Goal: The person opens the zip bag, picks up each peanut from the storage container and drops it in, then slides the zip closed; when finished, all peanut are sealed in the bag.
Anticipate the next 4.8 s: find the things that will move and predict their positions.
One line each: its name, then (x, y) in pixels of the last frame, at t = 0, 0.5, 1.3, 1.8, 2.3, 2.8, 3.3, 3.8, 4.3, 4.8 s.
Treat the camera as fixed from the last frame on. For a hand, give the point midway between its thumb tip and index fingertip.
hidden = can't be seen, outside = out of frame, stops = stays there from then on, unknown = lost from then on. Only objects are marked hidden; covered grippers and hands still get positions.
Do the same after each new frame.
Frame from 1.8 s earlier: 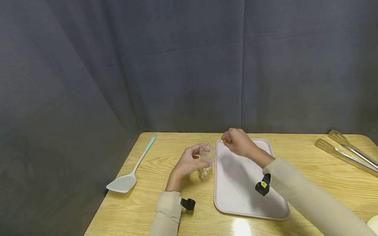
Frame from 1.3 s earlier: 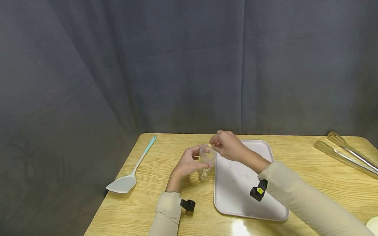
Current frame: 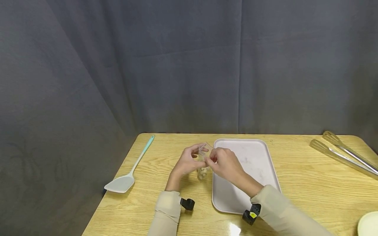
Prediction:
clear zip bag with peanuts: (203, 162) (212, 156) (227, 157) (224, 158) (224, 161) stops
left hand: (208, 150) (207, 143) (211, 144) (214, 145) stops
right hand: (209, 158) (219, 146) (237, 142) (224, 144) (219, 147) (223, 147) (227, 148) (229, 147) (231, 147) (235, 146)

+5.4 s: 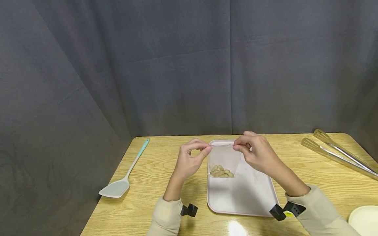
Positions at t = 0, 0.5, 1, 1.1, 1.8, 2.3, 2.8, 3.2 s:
clear zip bag with peanuts: (223, 162) (220, 162) (219, 162) (219, 162) (219, 161) (202, 153) (200, 159) (196, 168)
left hand: (211, 147) (211, 148) (211, 147) (211, 147) (206, 146) (194, 142) (189, 145) (184, 154)
right hand: (232, 147) (215, 149) (211, 149) (212, 148) (232, 148) (234, 146) (215, 147) (208, 154)

